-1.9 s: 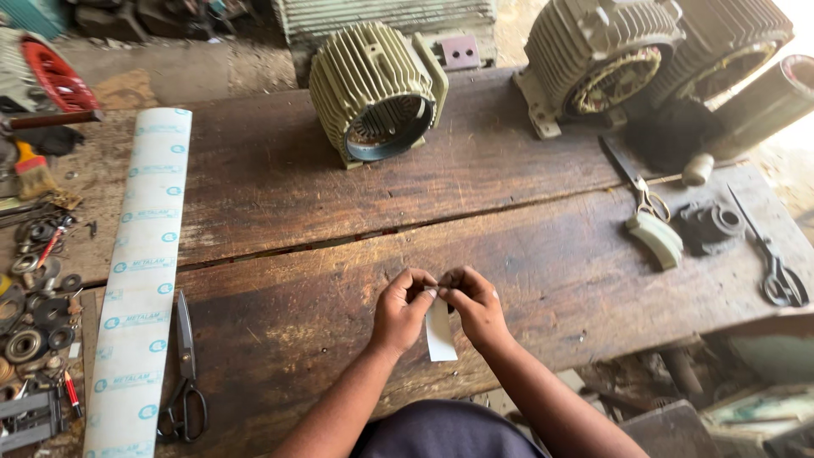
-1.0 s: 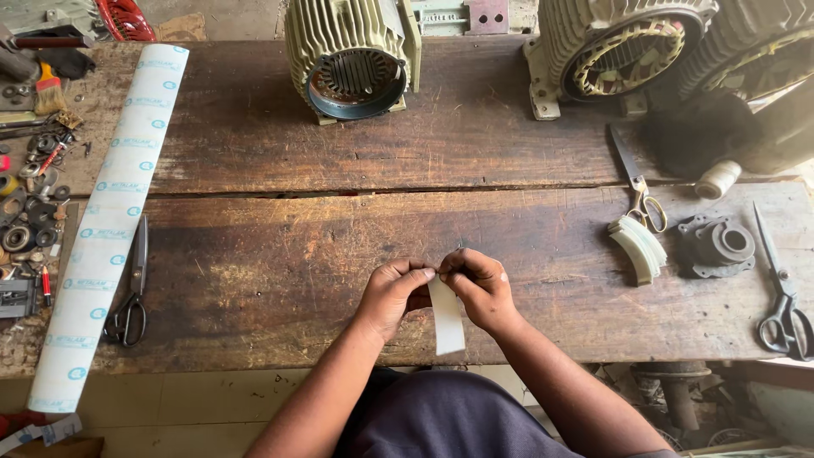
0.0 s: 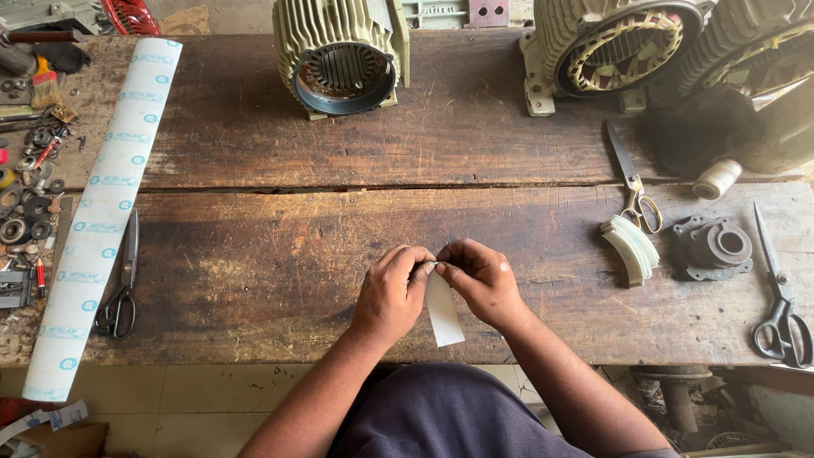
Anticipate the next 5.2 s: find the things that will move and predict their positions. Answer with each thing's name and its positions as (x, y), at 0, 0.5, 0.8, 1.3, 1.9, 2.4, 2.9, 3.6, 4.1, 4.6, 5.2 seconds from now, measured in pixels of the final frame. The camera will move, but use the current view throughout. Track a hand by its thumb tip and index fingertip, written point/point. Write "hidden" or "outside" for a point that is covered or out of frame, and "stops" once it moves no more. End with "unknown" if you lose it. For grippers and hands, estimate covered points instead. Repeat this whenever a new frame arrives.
white insulation paper strip: (441, 305) (442, 309) (439, 307) (437, 309) (440, 310) (428, 308) (435, 297) (486, 336) (424, 247) (408, 270) (456, 267)
brass-handled scissors: (633, 183) (633, 183) (633, 183) (633, 183) (633, 183) (633, 183) (633, 183) (633, 183) (627, 197) (629, 193) (561, 282)
left hand: (428, 263)/(428, 259) (423, 267)/(425, 259) (423, 266)/(421, 264) (430, 263)/(428, 260) (425, 270)/(421, 262) (412, 268)/(411, 258) (420, 263)/(423, 251) (489, 302)/(492, 292) (439, 261)/(440, 257) (425, 309)/(422, 289) (474, 301)/(473, 281)
right hand: (441, 265)/(439, 261) (438, 266)/(440, 257) (437, 264)/(440, 260) (441, 264)/(443, 262) (438, 268)/(440, 259) (427, 275)/(430, 262) (435, 267)/(443, 260) (501, 302)/(505, 294) (600, 212)/(624, 201) (603, 204)/(608, 197) (549, 305)/(538, 287)

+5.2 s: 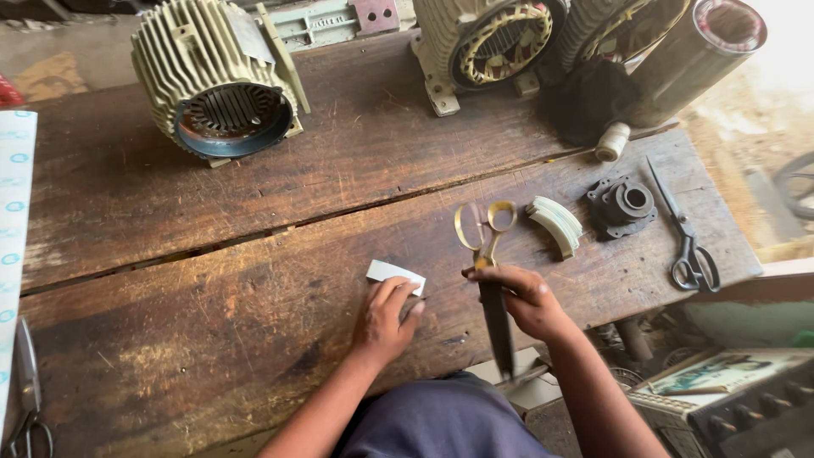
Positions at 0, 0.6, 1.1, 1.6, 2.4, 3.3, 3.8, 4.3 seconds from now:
white insulation paper strip: (396, 276) (433, 274) (432, 281) (430, 280) (427, 282) (426, 274) (431, 284) (433, 286)
brass-handled scissors: (487, 272) (495, 300) (503, 309) (503, 314) (481, 305) (484, 301) (481, 306) (478, 300)
left hand: (421, 305)/(415, 285) (439, 293)/(442, 269) (440, 296)/(436, 280) (441, 298)/(443, 283) (442, 303)/(442, 283) (439, 298)/(446, 283) (440, 300)/(441, 258) (442, 301)/(433, 244)
right hand: (489, 290)/(476, 275) (486, 304)/(500, 259) (489, 312)/(507, 297) (490, 314)/(494, 309) (466, 305)/(482, 305) (474, 310)/(478, 297) (464, 304)/(477, 299) (467, 291)/(481, 291)

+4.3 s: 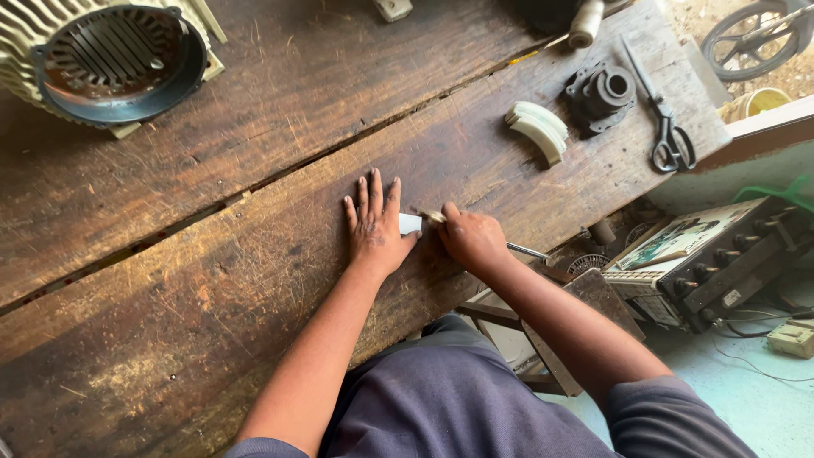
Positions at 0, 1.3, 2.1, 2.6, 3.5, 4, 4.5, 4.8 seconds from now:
white insulation paper strip: (403, 223) (401, 217) (408, 204) (378, 210) (364, 236) (414, 272) (410, 287) (412, 285)
brass-handled scissors: (452, 226) (450, 218) (462, 214) (477, 248) (457, 205) stops
left hand: (416, 235)/(394, 177) (414, 229)/(394, 175) (412, 220)/(408, 173) (380, 178)/(376, 173) (348, 272)/(346, 271) (380, 253)/(367, 231) (392, 248)/(394, 244) (393, 245)/(393, 244)
right hand: (439, 220)/(453, 216) (434, 214)/(448, 208) (436, 201)/(447, 192) (440, 239)/(455, 234) (406, 210)/(404, 210) (402, 241)/(391, 228) (412, 243)/(410, 234) (414, 240)/(408, 233)

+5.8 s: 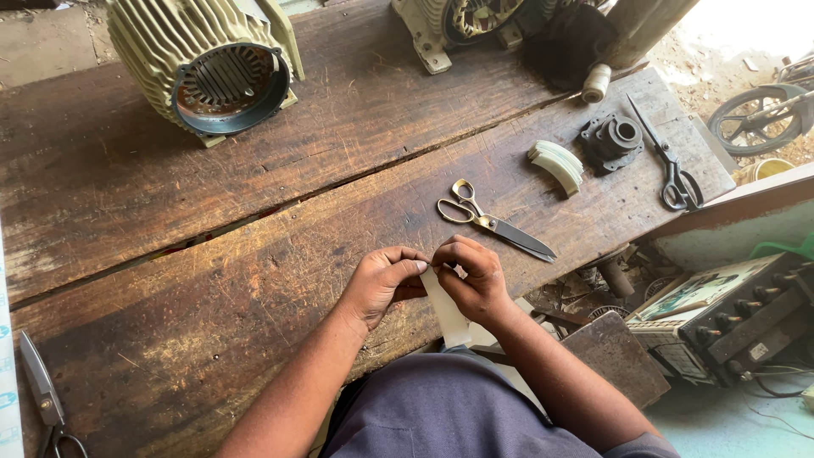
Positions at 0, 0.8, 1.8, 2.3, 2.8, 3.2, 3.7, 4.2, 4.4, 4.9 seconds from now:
white insulation paper strip: (445, 307) (447, 305) (451, 307) (456, 313) (463, 300) (487, 293) (493, 287) (486, 285) (480, 285) (455, 275)
left hand: (420, 262)/(425, 262) (420, 264)/(424, 264) (422, 267)/(429, 267) (429, 274)/(433, 271) (445, 275)/(445, 265) (464, 264)/(458, 258) (474, 256)/(470, 247) (470, 250)/(466, 244) (466, 249)/(461, 244) (440, 247)/(441, 239)
right hand: (441, 268)/(437, 262) (438, 268)/(435, 264) (444, 271)/(439, 263) (446, 273)/(443, 268) (454, 273)/(452, 263) (470, 256)/(469, 252) (476, 252)/(472, 243) (469, 249)/(465, 242) (464, 249)/(462, 244) (447, 245)/(447, 239)

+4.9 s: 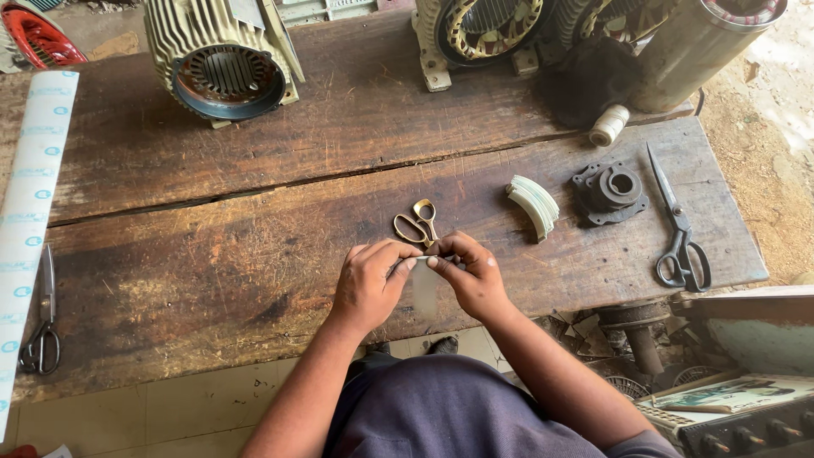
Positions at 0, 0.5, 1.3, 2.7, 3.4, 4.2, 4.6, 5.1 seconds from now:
white insulation paper strip: (426, 293) (428, 300) (364, 230) (404, 275) (403, 274) (403, 274) (403, 267) (408, 267)
brass-handled scissors: (434, 247) (434, 247) (440, 249) (455, 285) (454, 281) (454, 286) (456, 286) (457, 269)
left hand: (413, 261)/(416, 254) (420, 271)/(417, 262) (367, 241)/(361, 248) (427, 335)/(430, 293) (419, 343)/(430, 296) (425, 336)/(428, 288) stops
right hand: (430, 262)/(431, 257) (431, 268)/(432, 262) (437, 266)/(446, 245) (454, 291)/(474, 294) (457, 297)/(467, 288) (454, 288)/(468, 287) (451, 286)/(467, 286) (454, 276)/(467, 272)

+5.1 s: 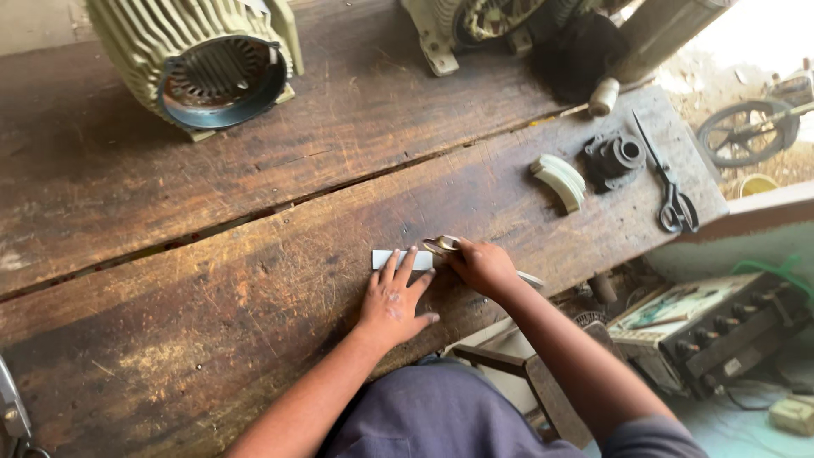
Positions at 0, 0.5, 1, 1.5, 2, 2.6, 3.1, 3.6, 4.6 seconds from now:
white insulation paper strip: (402, 260) (404, 262) (407, 259) (407, 249) (401, 266) (338, 300) (330, 319) (304, 365) (365, 319)
brass-handled scissors: (464, 253) (466, 258) (471, 262) (482, 234) (498, 209) (469, 213) (446, 134) (525, 127) (605, 221)
left hand: (435, 321)/(431, 273) (436, 322)/(433, 275) (434, 314)/(435, 270) (424, 283)/(428, 256) (398, 266)/(397, 257) (336, 295)/(323, 276) (323, 312)/(302, 288) (297, 346)/(276, 332) (355, 298)/(347, 290)
right hand: (447, 259)/(456, 252) (449, 259)/(464, 255) (452, 266)/(466, 261) (457, 247)/(477, 219) (487, 218)/(499, 203) (462, 222)/(471, 204) (441, 148)/(440, 135) (520, 127)/(511, 118) (604, 236)/(605, 236)

